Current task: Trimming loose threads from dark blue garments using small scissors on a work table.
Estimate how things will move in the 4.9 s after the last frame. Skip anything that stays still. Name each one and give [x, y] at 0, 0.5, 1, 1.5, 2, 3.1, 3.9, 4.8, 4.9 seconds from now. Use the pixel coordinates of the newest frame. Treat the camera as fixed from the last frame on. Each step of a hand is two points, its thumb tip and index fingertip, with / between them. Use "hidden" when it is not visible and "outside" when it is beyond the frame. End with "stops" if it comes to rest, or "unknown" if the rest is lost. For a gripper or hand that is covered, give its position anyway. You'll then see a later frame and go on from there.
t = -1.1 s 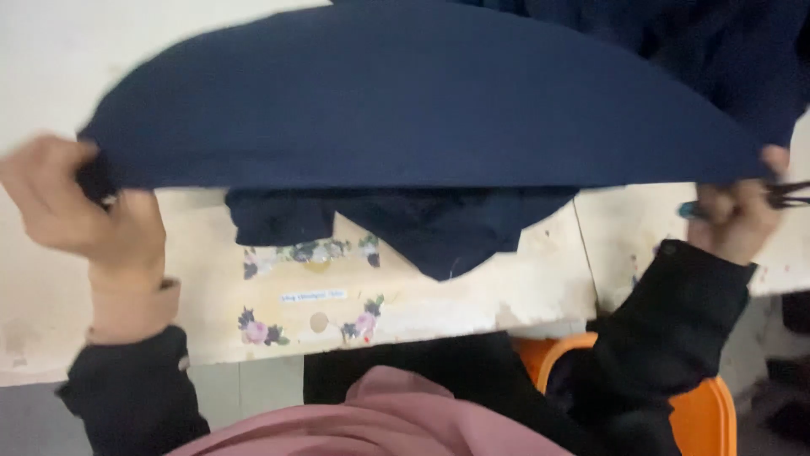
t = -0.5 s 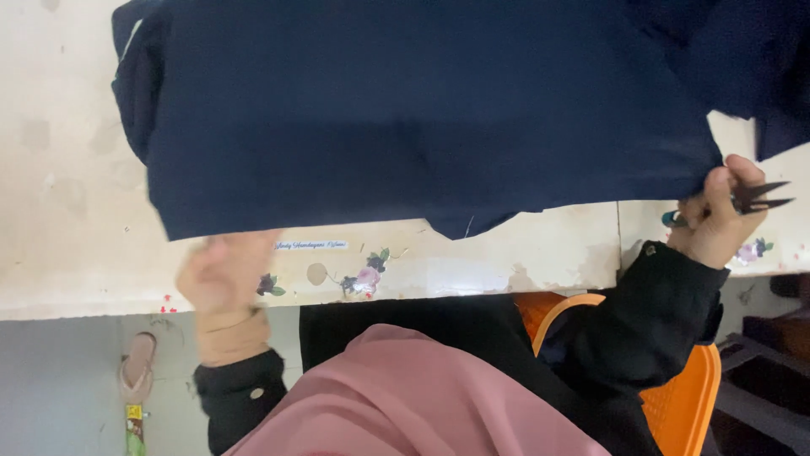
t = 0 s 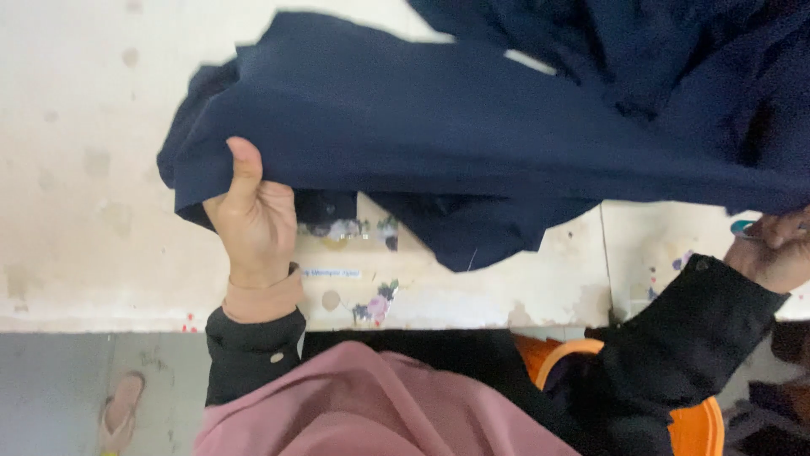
dark blue shirt: [424, 139] [433, 138] [427, 160] [420, 185] [384, 195] [375, 186] [394, 204] [405, 216] [404, 215]
small black and teal scissors: [756, 230] outside [656, 201] [600, 280] [453, 239] [385, 239] [581, 177] [533, 218] [526, 226]
left hand: [228, 150]/[210, 116] [316, 195]/[294, 155] [260, 174]/[271, 141] [244, 242]/[243, 219] [270, 267]/[263, 258] [358, 246]/[368, 255] [196, 209]/[218, 206] [328, 283]/[326, 286] [322, 279]/[319, 273]

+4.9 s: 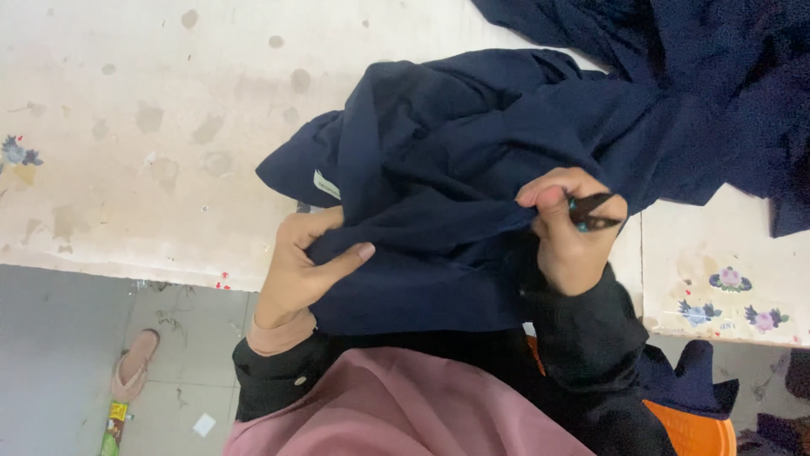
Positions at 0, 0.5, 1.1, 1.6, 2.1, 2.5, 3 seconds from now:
dark blue shirt: [462, 190] [467, 176] [474, 159] [482, 180] [468, 194] [465, 192] [441, 188]
small black and teal scissors: [589, 213] [596, 218] [516, 219] [549, 226] [554, 186] [505, 302] [519, 361]
left hand: [369, 247]/[367, 241] [471, 242]/[472, 232] [465, 236]/[491, 189] [403, 225]/[400, 163] [434, 205]/[434, 213] [336, 139]/[365, 178] [133, 107]/[142, 132]
right hand: [542, 181]/[523, 200] [521, 198]/[518, 202] [495, 220]/[487, 212] [493, 224]/[496, 214] [503, 161]/[499, 161] [470, 298]/[482, 277] [489, 361]/[467, 330]

